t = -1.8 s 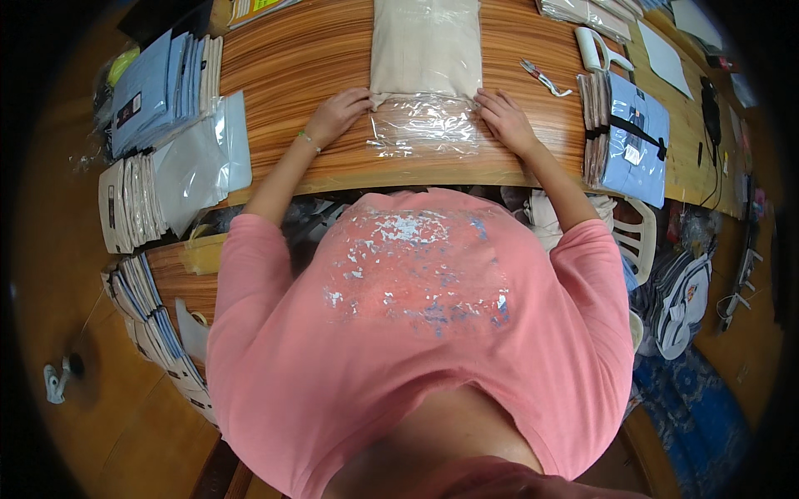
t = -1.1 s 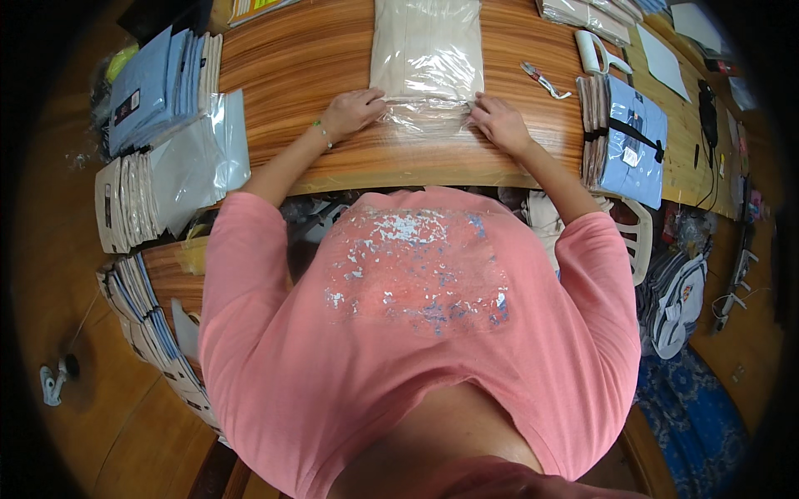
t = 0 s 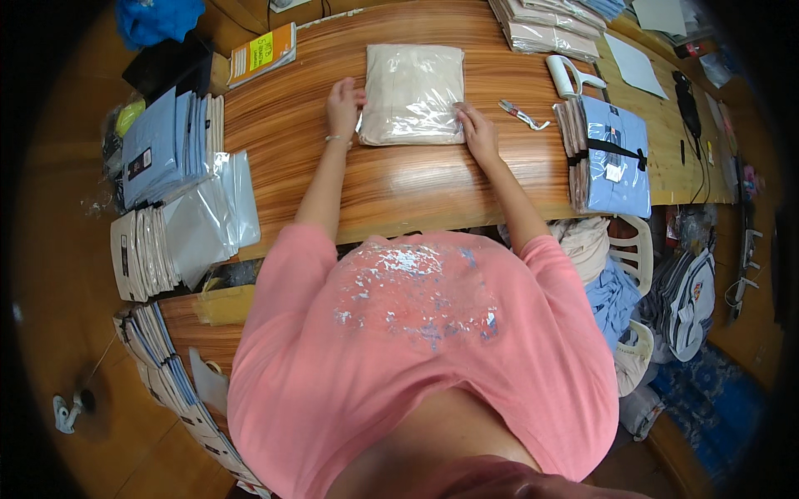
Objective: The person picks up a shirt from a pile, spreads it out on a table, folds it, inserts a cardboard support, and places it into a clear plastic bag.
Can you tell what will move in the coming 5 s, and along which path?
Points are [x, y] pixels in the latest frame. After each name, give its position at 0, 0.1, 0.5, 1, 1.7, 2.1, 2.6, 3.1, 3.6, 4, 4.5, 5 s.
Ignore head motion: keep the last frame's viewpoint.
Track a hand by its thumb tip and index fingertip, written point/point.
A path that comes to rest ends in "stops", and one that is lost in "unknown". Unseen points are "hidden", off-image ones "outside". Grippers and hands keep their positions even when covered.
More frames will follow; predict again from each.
folded cream garment in clear plastic bag: [413, 95] [415, 95] [416, 93] [420, 92] [420, 91] [417, 92] [418, 91] [413, 91] [408, 66] [406, 120] [410, 122] [415, 117]
left hand: [346, 79]/[362, 87] [345, 82]/[360, 108] [370, 88]/[371, 94] [378, 86]/[376, 89] [381, 85]/[377, 88] [384, 87]/[373, 89] [375, 94]/[377, 88] [364, 126]/[349, 99] [348, 20]/[334, 12] [389, 67]/[376, 58] [396, 69]/[386, 58] [403, 66]/[391, 57]
right hand: [460, 113]/[457, 106] [461, 113]/[458, 105] [462, 112]/[458, 104] [465, 101]/[458, 101] [469, 96]/[467, 103] [463, 103]/[469, 104] [461, 103]/[465, 97] [452, 134]/[458, 111] [461, 8]/[458, 2] [395, 59]/[396, 45] [399, 68]/[396, 57] [399, 63]/[403, 54]

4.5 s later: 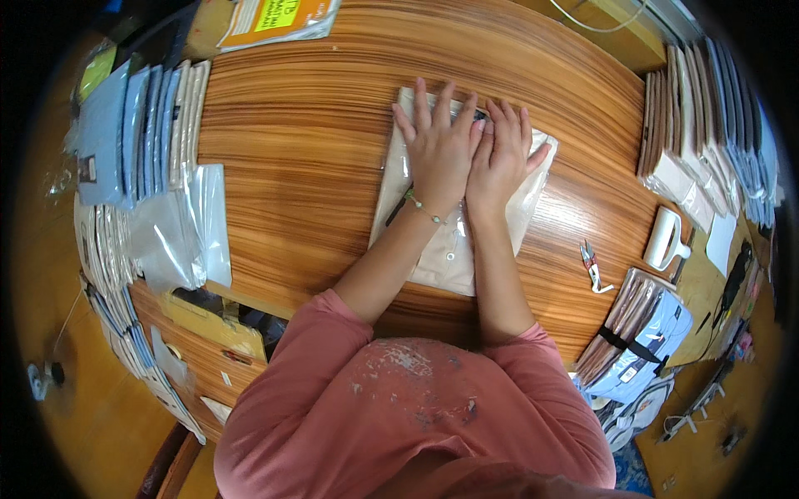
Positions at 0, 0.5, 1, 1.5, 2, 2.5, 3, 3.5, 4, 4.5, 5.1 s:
folded cream garment in clear plastic bag: [459, 190] [468, 165] [484, 164] [434, 216] [252, 183] [62, 255] [97, 227] [77, 252] [77, 252] [77, 252] hidden
left hand: [480, 125]/[474, 97] [490, 117]/[480, 91] [477, 125]/[471, 91] [330, 208]/[377, 214] [174, 314]/[157, 273] [75, 289]/[75, 278] [98, 257]/[98, 272] [72, 282]/[68, 307] [263, 250]/[186, 216] [534, 426]/[565, 415] [575, 333]/[575, 330]
right hand: [486, 127]/[489, 104] [488, 110]/[498, 93] [504, 132]/[526, 103] [497, 241]/[479, 215] [181, 306]/[158, 259] [199, 228]/[160, 151] [284, 224]/[276, 140] outside outside [493, 390]/[494, 389] [541, 410]/[540, 405]

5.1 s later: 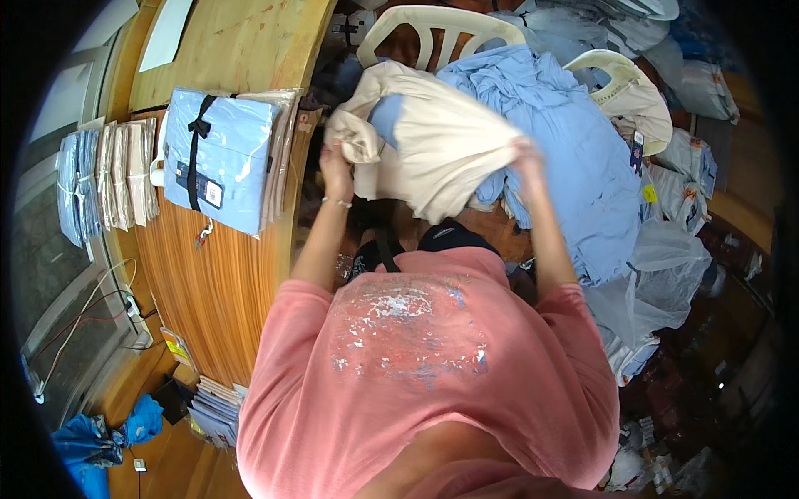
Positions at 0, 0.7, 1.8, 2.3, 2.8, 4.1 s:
loose cream garment: [437, 140] [552, 107] [484, 130] [475, 136] [449, 148] [470, 163]
left hand: [336, 138]/[342, 132] [170, 88]/[180, 47] [415, 119]/[420, 111] [436, 108]/[442, 95] [387, 143]/[382, 128] [419, 215]/[414, 202]
right hand: [513, 142]/[511, 140] [687, 138]/[684, 127] [433, 106]/[434, 102] [437, 101]/[435, 100] [485, 140]/[477, 130] [472, 207]/[475, 201]

